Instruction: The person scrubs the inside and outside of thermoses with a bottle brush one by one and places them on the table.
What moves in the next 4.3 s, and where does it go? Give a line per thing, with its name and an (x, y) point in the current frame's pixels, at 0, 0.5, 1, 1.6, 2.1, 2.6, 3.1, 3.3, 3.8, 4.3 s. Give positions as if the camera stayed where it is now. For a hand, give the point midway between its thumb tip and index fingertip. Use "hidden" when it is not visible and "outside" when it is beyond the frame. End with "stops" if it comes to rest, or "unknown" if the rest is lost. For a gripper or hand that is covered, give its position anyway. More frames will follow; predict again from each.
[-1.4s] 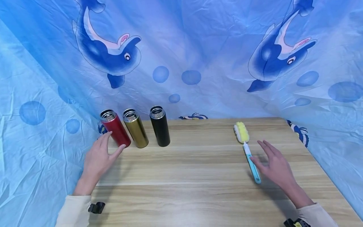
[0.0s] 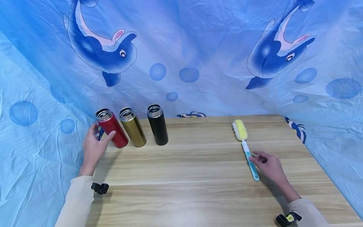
red thermos: (112, 129) (112, 129) (112, 129) (112, 128) (112, 128) (111, 131) (109, 133) (108, 133) (108, 136) (112, 142)
bottle brush with yellow sponge head and teal handle: (246, 148) (246, 148) (246, 148) (244, 148) (244, 148) (247, 147) (248, 140) (248, 139) (246, 137) (248, 135)
left hand: (99, 127) (102, 125) (104, 126) (106, 127) (105, 127) (103, 129) (101, 132) (101, 132) (101, 136) (105, 142)
right hand: (250, 156) (249, 161) (248, 164) (248, 163) (250, 163) (254, 160) (259, 154) (261, 151) (264, 148) (268, 145)

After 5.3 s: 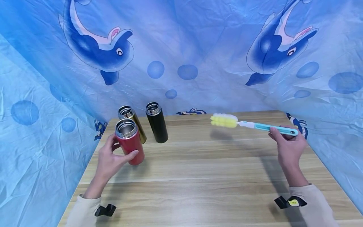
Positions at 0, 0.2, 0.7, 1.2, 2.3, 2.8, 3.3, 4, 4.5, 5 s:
red thermos: (130, 143) (135, 143) (145, 144) (150, 146) (161, 147) (164, 147) (166, 147) (168, 147) stops
bottle brush with yellow sponge head and teal handle: (251, 125) (250, 126) (250, 129) (246, 133) (244, 129) (244, 123) (243, 117) (234, 110) (227, 111) (225, 112)
left hand: (125, 142) (130, 142) (139, 143) (145, 144) (157, 146) (159, 147) (162, 147) (165, 148) (167, 148) (168, 149)
right hand: (275, 128) (274, 127) (273, 125) (267, 124) (266, 117) (267, 109) (271, 101) (263, 92) (254, 93) (252, 93)

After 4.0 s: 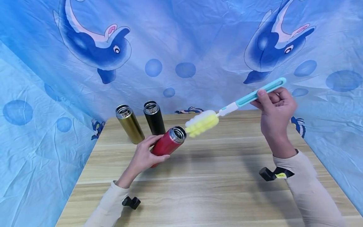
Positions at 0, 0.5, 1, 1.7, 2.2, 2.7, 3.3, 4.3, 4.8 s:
red thermos: (166, 146) (167, 146) (169, 147) (170, 147) (170, 148) (172, 146) stops
bottle brush with yellow sponge head and teal handle: (232, 107) (225, 108) (223, 109) (220, 113) (218, 116) (215, 116) (210, 120) (204, 124) (203, 124)
right hand: (260, 89) (252, 90) (249, 90) (245, 94) (241, 96) (239, 98) (232, 101) (225, 106) (223, 107)

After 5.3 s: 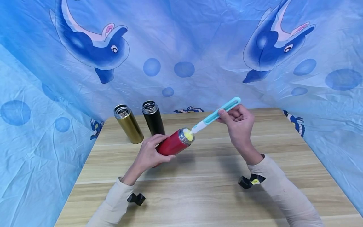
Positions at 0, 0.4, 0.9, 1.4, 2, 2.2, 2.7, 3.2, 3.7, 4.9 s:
bottle brush with yellow sponge head and teal handle: (200, 127) (197, 129) (193, 133) (191, 134) (189, 136) (188, 136) (186, 138) (187, 138) (190, 136) (195, 132)
right hand: (219, 110) (216, 113) (211, 118) (208, 120) (203, 123) (202, 124) (200, 127) (202, 127) (205, 124) (214, 118)

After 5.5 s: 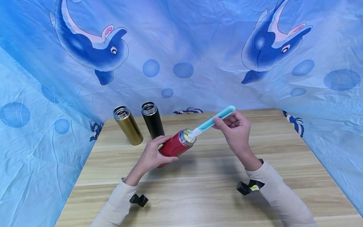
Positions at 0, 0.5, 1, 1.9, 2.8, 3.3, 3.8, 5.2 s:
bottle brush with yellow sponge head and teal handle: (196, 132) (196, 132) (197, 131) (189, 137) (188, 137) (189, 138) (191, 137) (195, 134)
right hand: (215, 118) (215, 118) (218, 116) (205, 123) (203, 125) (204, 125) (209, 123) (214, 118)

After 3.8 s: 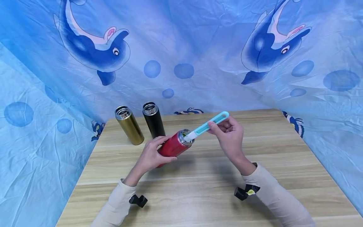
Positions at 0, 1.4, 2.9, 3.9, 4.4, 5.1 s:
bottle brush with yellow sponge head and teal handle: (191, 136) (195, 133) (200, 129) (203, 128) (205, 126) (207, 126)
left hand: (171, 148) (171, 149) (167, 150) (166, 149) stops
right hand: (209, 123) (214, 118) (222, 114) (227, 112) (231, 111) (233, 111)

